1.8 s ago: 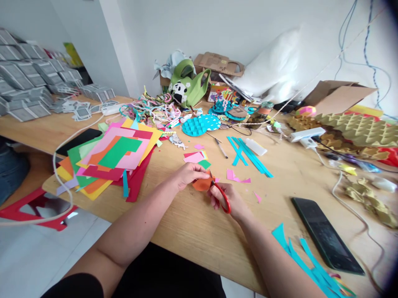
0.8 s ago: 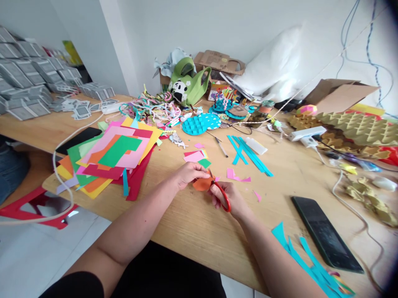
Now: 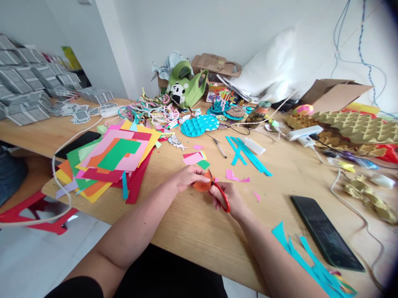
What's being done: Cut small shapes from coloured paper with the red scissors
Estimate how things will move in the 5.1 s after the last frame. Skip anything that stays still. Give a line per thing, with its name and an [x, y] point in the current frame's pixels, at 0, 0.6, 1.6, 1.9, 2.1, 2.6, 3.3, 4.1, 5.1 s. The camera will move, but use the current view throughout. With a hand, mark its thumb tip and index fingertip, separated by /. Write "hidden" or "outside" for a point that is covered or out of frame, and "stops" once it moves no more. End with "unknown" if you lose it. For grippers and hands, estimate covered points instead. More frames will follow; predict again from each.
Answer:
small orange paper piece: [203, 184] [205, 173] [202, 167] stops
left hand: [213, 182]/[210, 180] [207, 174]/[204, 171] [208, 172]/[207, 169] [209, 172]/[208, 168] [210, 173]/[208, 168] [208, 173]/[207, 168] [210, 176]/[208, 170] stops

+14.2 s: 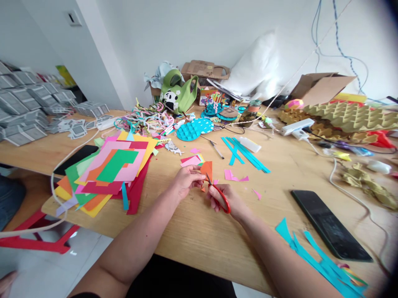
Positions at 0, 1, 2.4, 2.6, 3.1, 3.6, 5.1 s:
small orange paper piece: [207, 170] [207, 172] [204, 175] stops
right hand: [205, 188]/[211, 202] [205, 190]/[212, 203] [210, 186]/[209, 200] [210, 186]/[209, 200] [212, 183]/[209, 199] [211, 185]/[209, 200] [209, 186]/[208, 200]

